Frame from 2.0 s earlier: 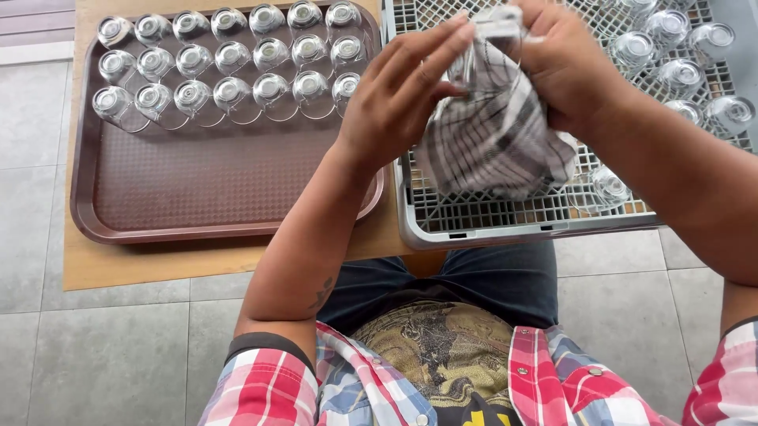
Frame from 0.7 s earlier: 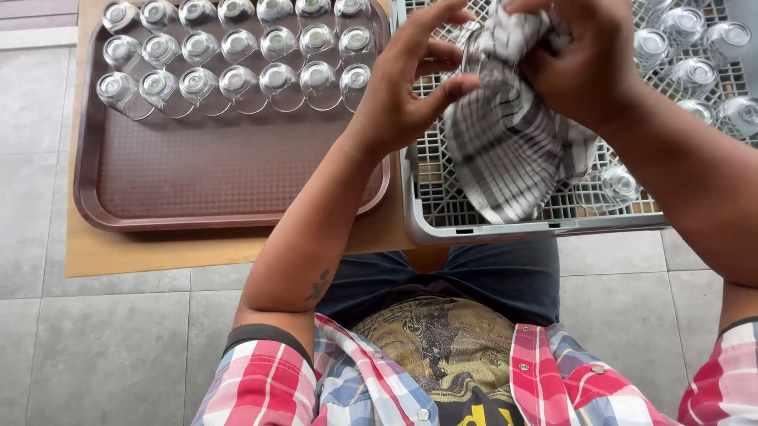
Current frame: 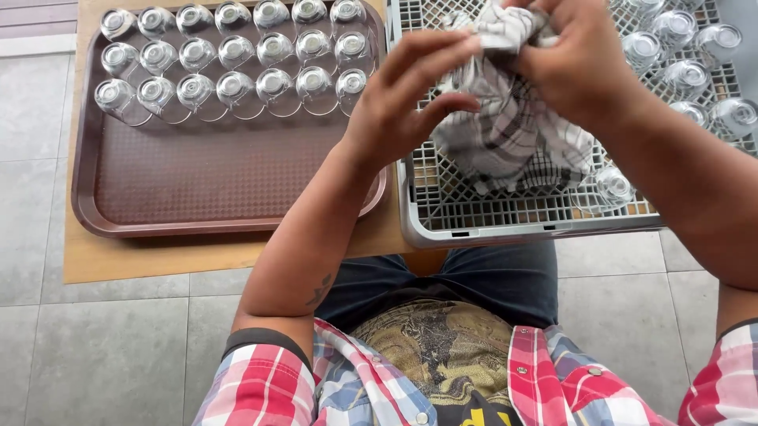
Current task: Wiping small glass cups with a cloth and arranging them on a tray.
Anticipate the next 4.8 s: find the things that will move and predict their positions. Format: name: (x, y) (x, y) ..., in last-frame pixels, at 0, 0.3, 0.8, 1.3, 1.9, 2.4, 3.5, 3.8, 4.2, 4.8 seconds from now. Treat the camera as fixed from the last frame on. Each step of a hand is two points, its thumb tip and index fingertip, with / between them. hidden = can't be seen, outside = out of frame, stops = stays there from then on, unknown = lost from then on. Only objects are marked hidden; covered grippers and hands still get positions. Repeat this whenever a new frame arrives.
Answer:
small clear glass cup: (495, 53) (479, 52) (483, 59) (486, 54) (486, 79) (489, 68) (490, 66) (487, 59) (489, 58) (493, 54)
white and black checked cloth: (512, 112) (504, 117) (503, 113) (509, 105) (498, 115) (506, 104) (512, 108) (511, 119) (502, 132) (515, 110)
left hand: (479, 99)/(478, 56) (476, 98)/(464, 28) (473, 90)/(467, 31) (469, 84)/(463, 29) (470, 96)/(469, 62) (476, 104)/(473, 38) (483, 100)/(474, 33) (481, 110)/(474, 23) (483, 109)/(475, 25) (477, 99)/(468, 22)
right hand: (494, 56)/(502, 37) (492, 46)/(505, 34) (502, 45)/(502, 35) (511, 32)/(515, 21) (480, 71)/(494, 60) (516, 41)/(507, 26) (507, 43)/(509, 22) (498, 43)/(507, 19) (486, 50)/(495, 27) (498, 34)/(514, 18)

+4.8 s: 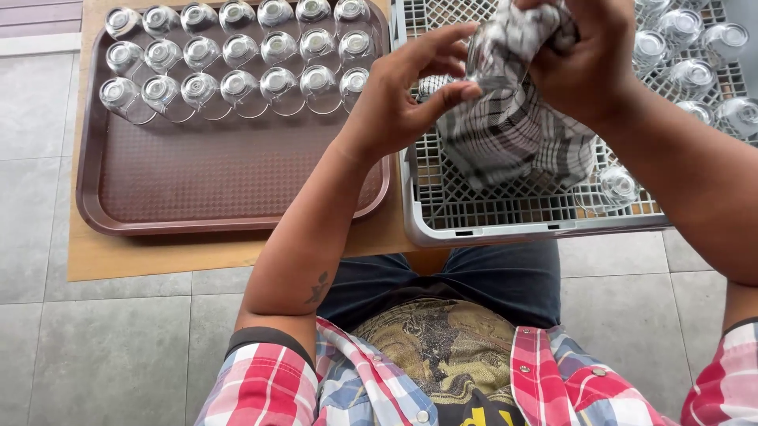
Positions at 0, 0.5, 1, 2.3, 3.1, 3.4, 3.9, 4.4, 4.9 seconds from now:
white and black checked cloth: (515, 112) (513, 113) (513, 109) (507, 113) (512, 130) (512, 113) (505, 122) (510, 128) (520, 124)
left hand: (477, 101)/(468, 25) (477, 116)/(470, 37) (477, 103)/(468, 26) (472, 86)/(467, 28) (482, 103)/(476, 29) (475, 83)/(486, 48) (483, 94)/(483, 60) (495, 114)/(487, 40) (486, 101)/(471, 20)
right hand: (498, 36)/(514, 21) (493, 48)/(508, 23) (495, 37)/(514, 16) (501, 44)/(502, 37) (492, 53)/(499, 23) (496, 45)/(502, 26) (493, 48)/(500, 25) (491, 52)/(506, 22) (494, 44)/(511, 19)

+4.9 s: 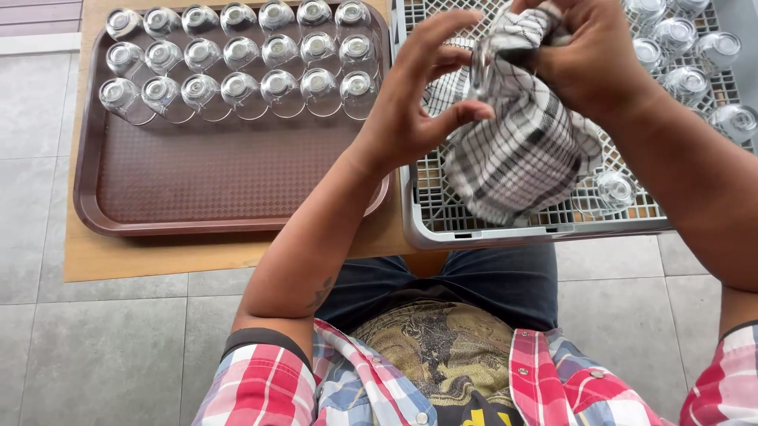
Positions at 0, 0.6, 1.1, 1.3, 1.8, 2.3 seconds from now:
small clear glass cup: (494, 62) (489, 66) (496, 60) (494, 64) (487, 58) (463, 38)
white and black checked cloth: (519, 128) (516, 115) (523, 103) (504, 121) (539, 103) (525, 89)
left hand: (485, 105)/(471, 25) (482, 89)/(471, 28) (481, 94)/(472, 38) (487, 100)/(477, 53) (486, 100)/(466, 24) (470, 75)/(440, 11)
right hand: (494, 49)/(510, 25) (502, 53)/(510, 42) (529, 33)/(531, 34) (490, 54)/(507, 22) (508, 33)/(521, 17) (530, 10)/(557, 22)

